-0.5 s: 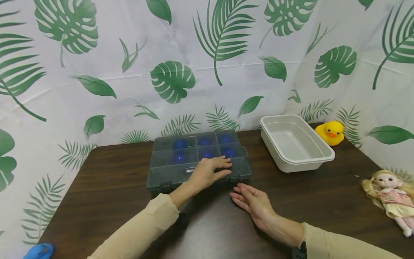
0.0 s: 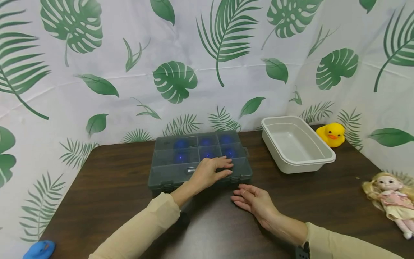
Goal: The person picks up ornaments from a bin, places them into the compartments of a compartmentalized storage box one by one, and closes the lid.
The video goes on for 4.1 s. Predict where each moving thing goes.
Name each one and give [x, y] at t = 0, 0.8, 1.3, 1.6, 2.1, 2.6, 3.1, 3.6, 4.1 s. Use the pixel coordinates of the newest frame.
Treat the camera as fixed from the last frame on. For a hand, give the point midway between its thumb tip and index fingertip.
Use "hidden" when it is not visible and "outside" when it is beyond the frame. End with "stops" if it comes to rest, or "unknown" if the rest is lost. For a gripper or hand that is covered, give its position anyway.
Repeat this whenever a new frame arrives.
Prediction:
left hand: [235, 169] [234, 169] [193, 165] [174, 173] stops
right hand: [242, 187] [236, 181] [206, 191] [187, 194] [178, 196] [176, 197] [175, 197] [171, 192] [168, 189]

